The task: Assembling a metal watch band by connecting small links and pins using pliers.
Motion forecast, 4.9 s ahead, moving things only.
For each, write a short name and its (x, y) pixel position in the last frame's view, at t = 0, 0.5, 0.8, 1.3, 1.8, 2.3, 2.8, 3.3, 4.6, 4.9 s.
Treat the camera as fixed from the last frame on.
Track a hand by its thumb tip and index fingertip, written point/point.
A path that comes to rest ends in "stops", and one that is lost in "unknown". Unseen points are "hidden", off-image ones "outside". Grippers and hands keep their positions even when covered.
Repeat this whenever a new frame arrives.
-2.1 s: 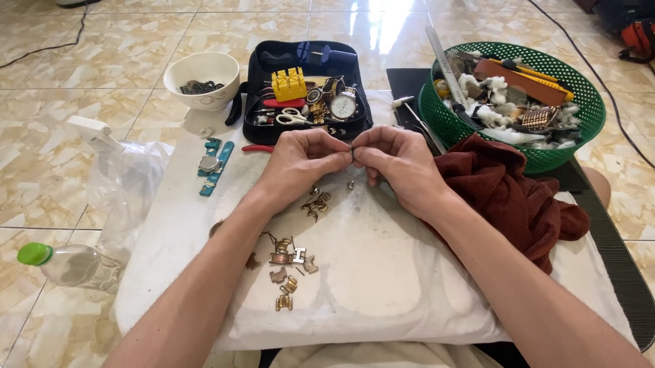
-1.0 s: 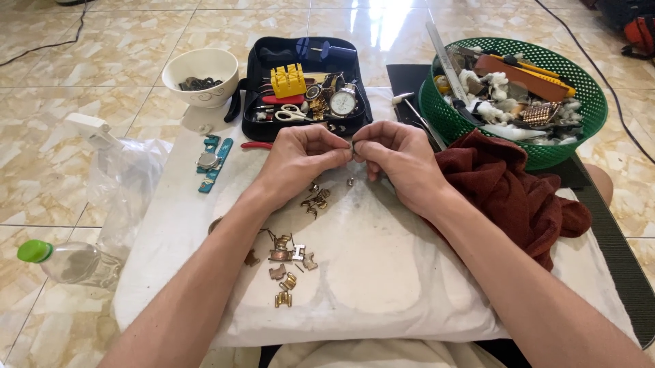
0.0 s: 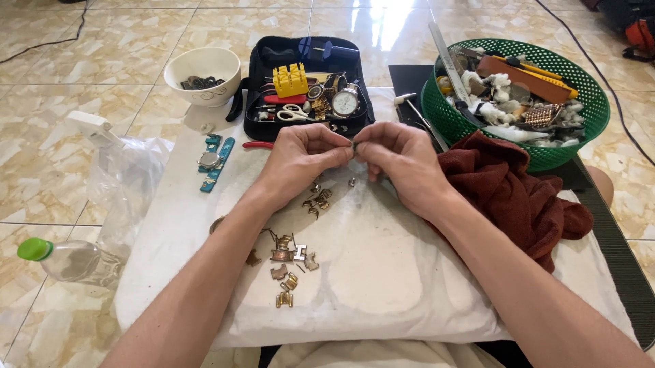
right hand: (358, 149)/(356, 135) (365, 144)/(356, 131) (365, 142)/(360, 128) (360, 148)/(358, 133) (364, 150)/(360, 134) (365, 148)/(359, 132) (361, 152)/(354, 138) (359, 150)/(370, 140) (356, 160)/(352, 144) (362, 151)/(359, 136)

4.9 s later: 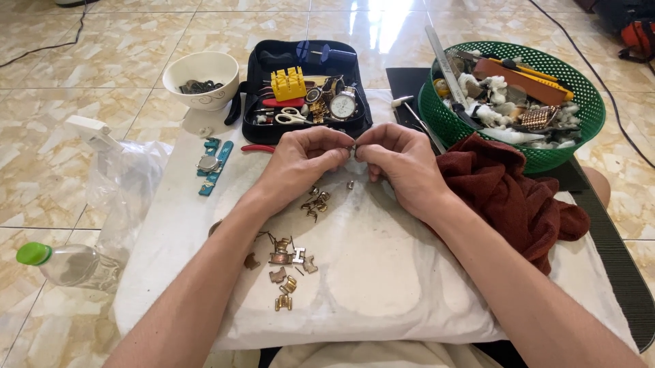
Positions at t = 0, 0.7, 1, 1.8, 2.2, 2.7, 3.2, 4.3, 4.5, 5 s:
small metal watch link: (352, 149) (353, 151) (352, 149) (351, 149) (350, 150) (351, 148) (352, 148) (351, 162) stops
left hand: (346, 155)/(351, 141) (349, 161)/(353, 145) (347, 161)/(350, 146) (345, 156)/(348, 147) (345, 157)/(348, 148) (345, 156)/(348, 145) (346, 156)/(349, 145) (290, 118)/(288, 113) (280, 116)/(283, 111) (296, 122)/(290, 122)
right hand: (361, 154)/(358, 139) (357, 153)/(355, 141) (356, 154)/(353, 143) (358, 151)/(356, 140) (357, 153)/(354, 141) (355, 153)/(354, 140) (362, 147)/(358, 137) (351, 154)/(341, 155) (354, 151)/(345, 154) (397, 153)/(391, 155)

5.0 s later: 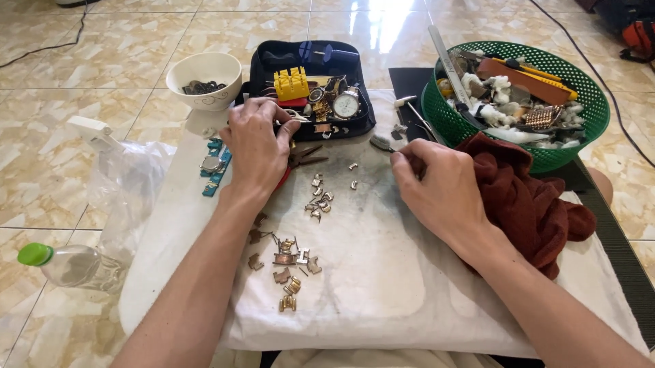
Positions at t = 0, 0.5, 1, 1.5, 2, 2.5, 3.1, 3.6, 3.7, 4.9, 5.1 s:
small white-handled scissors: (297, 118) (298, 123) (281, 108) (388, 150) (414, 161) (428, 162) (427, 167) (422, 145) (431, 166) (461, 221) (463, 226)
blue-handled toothbrush: (393, 151) (393, 151) (393, 151) (397, 155) (401, 158) (403, 156) (414, 129) (409, 118) (414, 128) stops
left hand: (298, 124)/(292, 124) (294, 129)/(289, 116) (287, 107)/(282, 101) (379, 143)/(376, 146) (383, 161)/(398, 148) (377, 147)/(381, 137) (364, 133)/(361, 99) (381, 161)/(389, 155) (393, 170)/(399, 164) (425, 190)/(421, 187) (420, 184)/(416, 180)
right hand: (399, 156)/(393, 158) (405, 160)/(403, 165) (406, 160)/(402, 162) (405, 158)/(399, 148) (408, 165)/(423, 140) (423, 172)/(432, 135) (428, 169)/(412, 155) (423, 154)/(426, 125) (431, 176)/(431, 154) (470, 232)/(468, 218) (467, 234)/(468, 225)

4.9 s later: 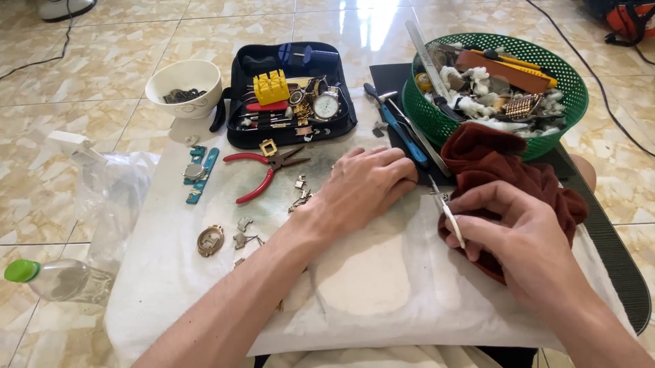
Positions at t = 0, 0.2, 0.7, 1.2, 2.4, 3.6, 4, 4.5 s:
small white-handled scissors: (447, 213) (449, 217) (441, 213) (441, 217) (434, 205) (430, 196) (431, 199) (423, 201)
small brown sandpaper piece: hidden hidden hidden hidden hidden hidden (410, 164) (405, 148)
left hand: (412, 184)/(409, 181) (407, 178)/(403, 174) (404, 180)/(403, 176) (405, 179)/(403, 176) (405, 182)/(408, 176) (406, 182)/(411, 175) (406, 169)/(408, 161) (401, 150)/(403, 145)
right hand: (457, 223)/(456, 210) (455, 226)/(456, 217) (451, 215)/(456, 213) (449, 220)/(451, 204) (444, 206)/(447, 201) (437, 192)/(445, 190) (437, 197)/(445, 194) (416, 221)/(443, 204)

